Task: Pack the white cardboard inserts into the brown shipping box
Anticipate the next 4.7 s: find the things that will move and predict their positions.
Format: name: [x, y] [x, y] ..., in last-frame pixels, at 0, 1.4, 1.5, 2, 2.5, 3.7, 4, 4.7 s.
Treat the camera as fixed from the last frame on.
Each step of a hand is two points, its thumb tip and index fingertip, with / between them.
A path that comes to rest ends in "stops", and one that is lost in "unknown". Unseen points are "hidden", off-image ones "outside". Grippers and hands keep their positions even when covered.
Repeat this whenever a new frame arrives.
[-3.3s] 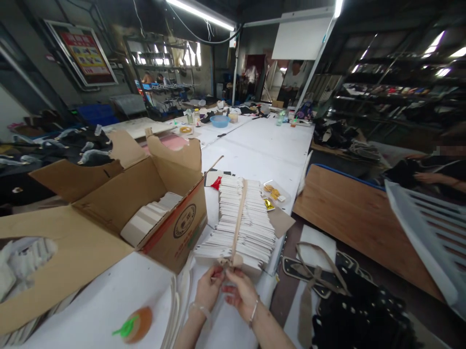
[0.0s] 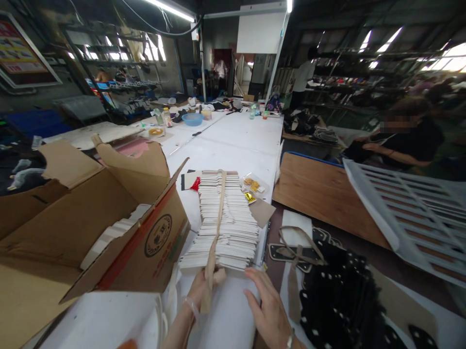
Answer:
left hand: [219, 268]/[219, 271] [220, 281]/[226, 267] [219, 282]/[226, 267] stops
right hand: [250, 291]/[243, 274] [250, 277]/[247, 274] [250, 280]/[247, 275] [250, 288]/[247, 280] [248, 285]/[249, 271] stops

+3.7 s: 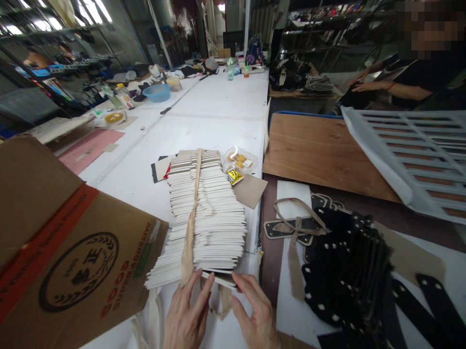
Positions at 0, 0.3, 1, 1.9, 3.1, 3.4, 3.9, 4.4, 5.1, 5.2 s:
left hand: [197, 297]/[211, 278] [199, 296]/[211, 276] [200, 295]/[212, 277] [203, 292]/[213, 271] [203, 291]/[211, 271] [202, 290]/[212, 267] [200, 291]/[211, 270] [204, 286]/[211, 264] stops
right hand: [235, 297]/[232, 275] [234, 298]/[230, 287] [233, 295]/[234, 281] [234, 287]/[235, 284] [235, 282]/[237, 268] [234, 285]/[234, 279] [234, 285]/[236, 271] [234, 286]/[233, 271] [233, 289]/[234, 272] [233, 290]/[234, 272]

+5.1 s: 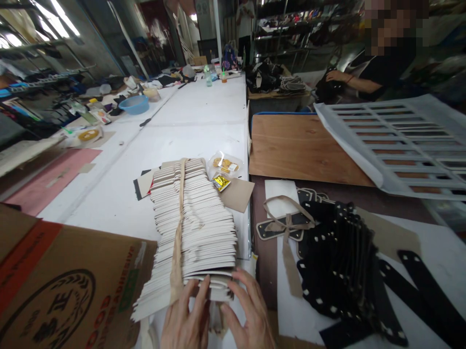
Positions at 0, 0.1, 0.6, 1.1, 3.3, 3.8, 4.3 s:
right hand: [228, 305]/[226, 285] [227, 306]/[227, 286] [232, 292]/[237, 264] [231, 299]/[237, 269] [235, 295]/[241, 265] [232, 295]/[236, 266] [229, 295]/[232, 277]

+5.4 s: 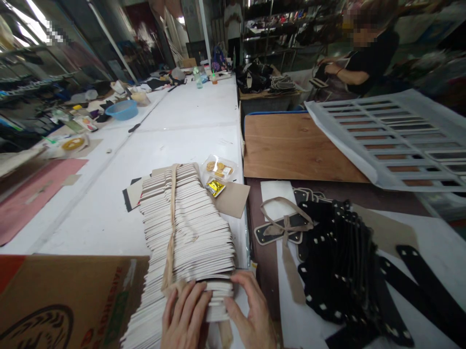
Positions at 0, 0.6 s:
right hand: [230, 297]/[231, 283] [230, 301]/[231, 294]

